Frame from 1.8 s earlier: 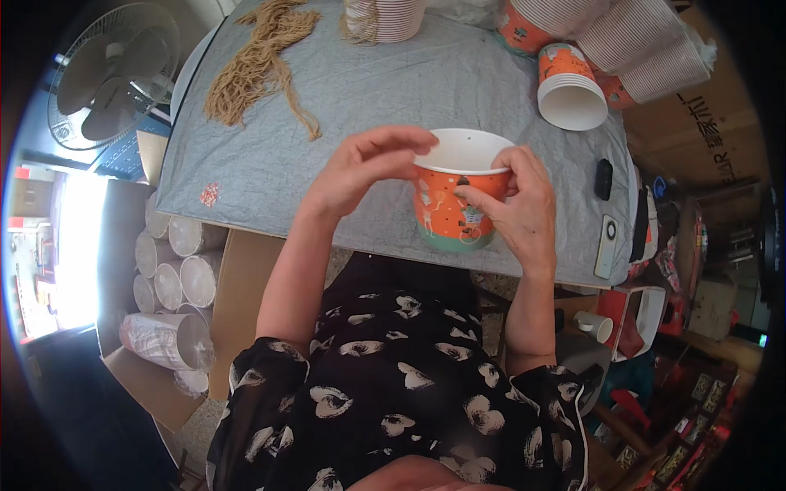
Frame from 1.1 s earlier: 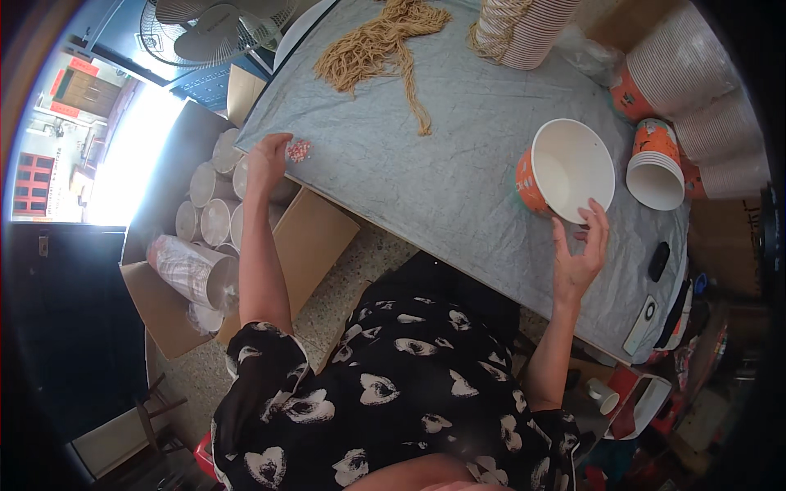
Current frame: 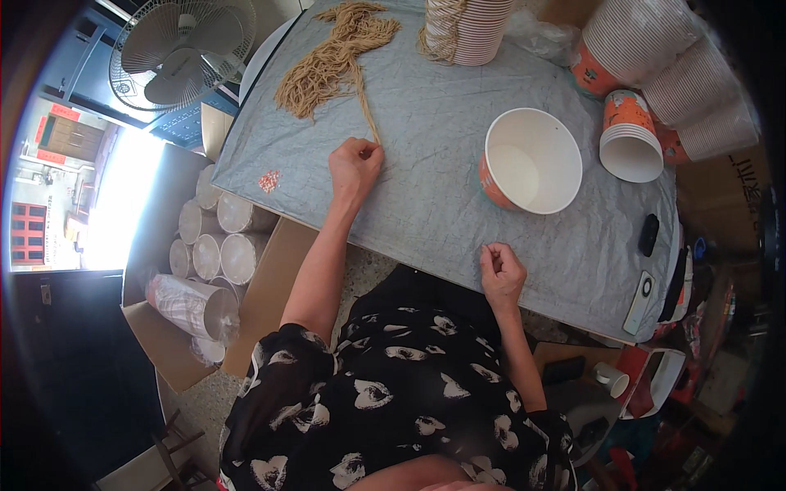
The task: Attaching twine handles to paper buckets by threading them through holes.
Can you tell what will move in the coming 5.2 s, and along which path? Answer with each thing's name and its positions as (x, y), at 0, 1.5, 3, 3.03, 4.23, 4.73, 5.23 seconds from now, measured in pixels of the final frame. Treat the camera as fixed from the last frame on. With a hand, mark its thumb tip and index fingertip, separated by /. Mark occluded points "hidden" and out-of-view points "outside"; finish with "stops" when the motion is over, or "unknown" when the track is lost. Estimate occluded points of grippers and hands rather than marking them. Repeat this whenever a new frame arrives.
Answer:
single strand of jute twine: (368, 113) (442, 196) (454, 209) (454, 207) (447, 202) (447, 211) (445, 204)
left hand: (376, 149)/(374, 147) (467, 254)/(458, 277) (391, 262)/(390, 254) (391, 261)/(390, 256) (274, 174)/(269, 166) (468, 248)/(470, 278) (473, 260)/(470, 267)
right hand: (484, 248)/(489, 251) (478, 275)/(480, 272) (503, 258)/(502, 256) (504, 257)/(503, 255) (503, 251)/(500, 250) (487, 274)/(491, 268) (481, 274)/(485, 267)

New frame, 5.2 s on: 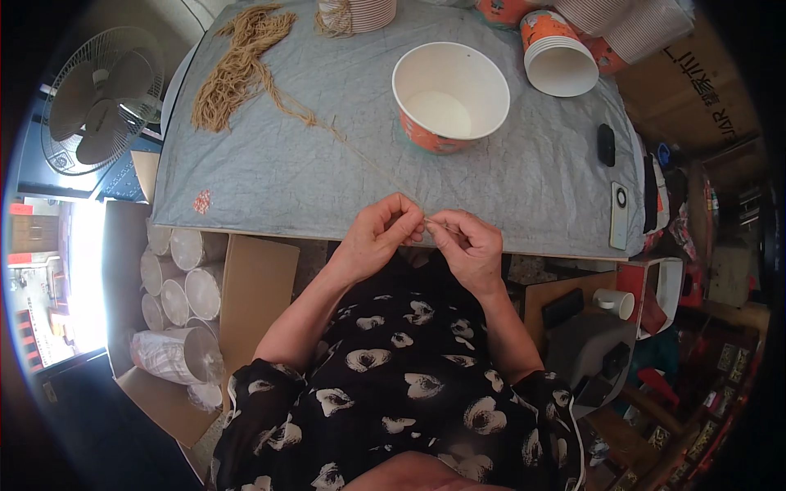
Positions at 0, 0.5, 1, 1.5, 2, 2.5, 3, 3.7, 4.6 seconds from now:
orange paper bucket with white interior: (448, 97) (448, 97) (448, 137) (443, 158) (426, 154) (430, 172) (433, 167) (410, 137) (400, 126)
single strand of jute twine: (372, 164) (462, 158) (526, 100) (458, 104) (451, 191) (434, 227) (433, 227) (443, 188) (477, 206)
left hand: (418, 213)/(419, 223) (421, 172)/(422, 163) (417, 189)/(408, 167) (420, 214)/(407, 190) (399, 223)/(411, 210) (406, 245)/(416, 233) (409, 242)/(421, 229) (410, 199)/(425, 187) (472, 190)/(473, 194)
right hand: (434, 227)/(435, 218) (565, 175)/(560, 170) (548, 89)/(541, 84) (466, 93)/(462, 102) (463, 181)/(465, 189) (442, 220)/(446, 227) (441, 222)/(444, 226) (449, 206)/(454, 198) (486, 221)/(489, 215)

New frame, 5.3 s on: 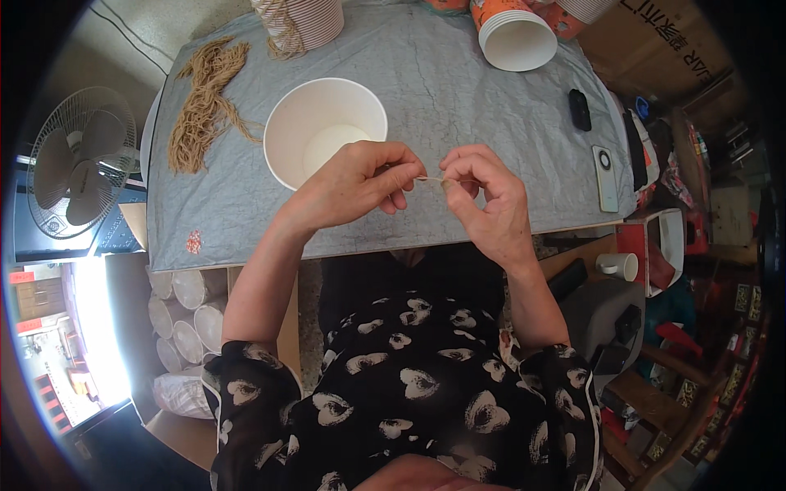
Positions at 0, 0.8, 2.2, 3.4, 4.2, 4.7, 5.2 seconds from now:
single strand of jute twine: (431, 179) (437, 192) (413, 181) (429, 199) (410, 200) (422, 202) (422, 204)
left hand: (416, 168)/(419, 178) (413, 193)/(413, 188) (406, 179)/(408, 177) (410, 194)/(413, 186) (407, 205)/(397, 193) (407, 201)/(396, 178) (406, 199)/(397, 176)
right hand: (448, 186)/(448, 185) (450, 179)/(446, 178) (418, 192)/(420, 181) (439, 171)/(431, 171) (415, 197)/(410, 191) (424, 185)/(412, 177) (418, 197)/(409, 189)

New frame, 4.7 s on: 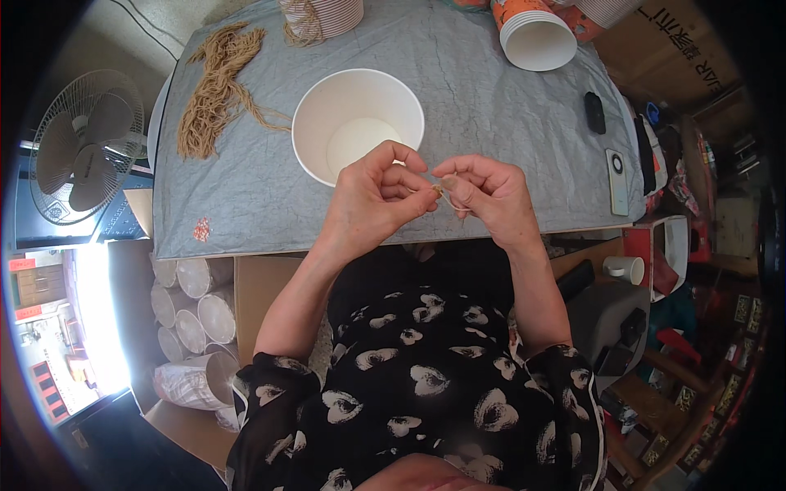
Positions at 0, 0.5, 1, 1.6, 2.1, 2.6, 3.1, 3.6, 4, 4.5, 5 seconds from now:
orange paper bucket with white interior: (357, 126) (357, 126) (357, 126) (357, 126) (352, 126) (360, 113) (368, 100) (368, 100) (368, 100) (368, 100) (366, 78)
single strand of jute twine: (447, 196) (446, 198) (448, 175) (466, 186) (473, 197) (465, 157) (486, 124) (449, 153) (437, 199) (496, 119) (452, 45)
left hand: (432, 195)/(421, 170) (431, 192)/(422, 168) (423, 179)/(427, 152) (450, 199)/(455, 181) (412, 182)/(413, 171) (363, 174)/(353, 146) (466, 204)/(470, 194) (422, 206)/(422, 199) (424, 204)/(425, 195) (339, 165)/(336, 135) (388, 141)/(387, 121)
right hand: (449, 179)/(437, 170) (442, 191)/(433, 182) (463, 170)/(457, 170) (478, 182)/(473, 180) (533, 226)/(530, 231) (563, 172)/(550, 164) (535, 152)/(526, 146) (489, 166)/(488, 148) (441, 203)/(435, 200) (529, 130)/(525, 131) (488, 47)/(482, 50)

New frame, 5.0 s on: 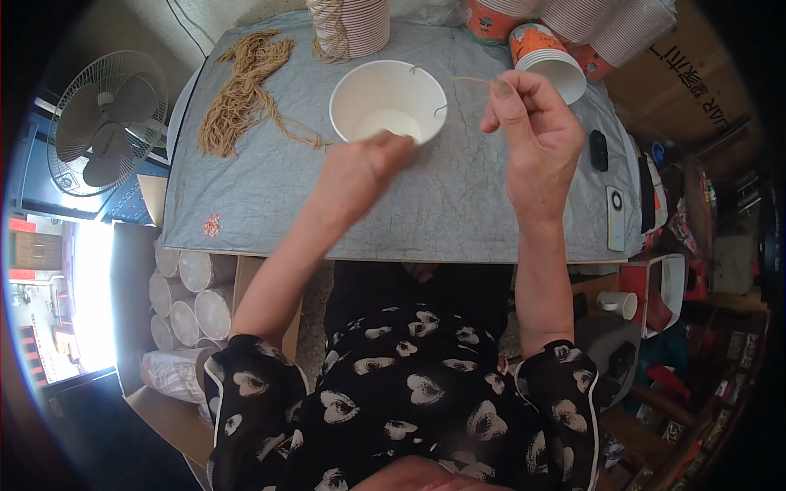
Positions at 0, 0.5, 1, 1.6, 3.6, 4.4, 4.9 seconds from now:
orange paper bucket with white interior: (388, 106) (398, 149) (415, 186) hidden (406, 165) (407, 159) (392, 158)
single strand of jute twine: (467, 83) (419, 141) (474, 182) (471, 185) (450, 158) (448, 167) (413, 173)
left hand: (400, 164)/(400, 146) (381, 208)/(377, 190) (395, 254)/(404, 239) unknown
right hand: (498, 88)/(493, 90) (441, 135)/(439, 137) (437, 224)/(443, 226) (433, 231)/(442, 232) (434, 230)/(427, 228) (456, 198)/(453, 197) (441, 202)/(441, 194)

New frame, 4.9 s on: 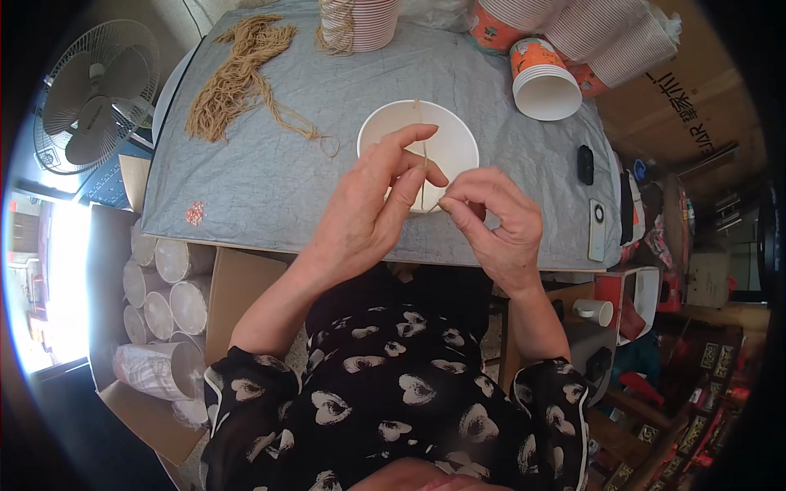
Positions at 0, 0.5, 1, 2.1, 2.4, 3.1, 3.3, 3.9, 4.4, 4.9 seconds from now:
orange paper bucket with white interior: (419, 155) (414, 153) (423, 147) (462, 163) stops
single strand of jute twine: (425, 172) (434, 170) (449, 166) (444, 166) (444, 168) (446, 164) (444, 165) (448, 177) (456, 189) (451, 185)
left hand: (423, 175)/(428, 132) (418, 167)/(422, 124) (436, 156)/(442, 179) (434, 173)/(437, 161) (432, 174)/(435, 161) (428, 166)/(429, 162) (429, 170)/(431, 165) (436, 180)/(439, 173) (437, 192)/(441, 188) (433, 193)/(432, 187)
right hand: (449, 203)/(450, 195) (448, 171)/(444, 176) (468, 154)/(463, 164) (445, 149)/(442, 159) (444, 151)/(438, 160) (439, 184)/(446, 168) (443, 181)/(449, 172) (449, 182)/(446, 179) (464, 170)/(457, 170) (448, 187)/(442, 188)

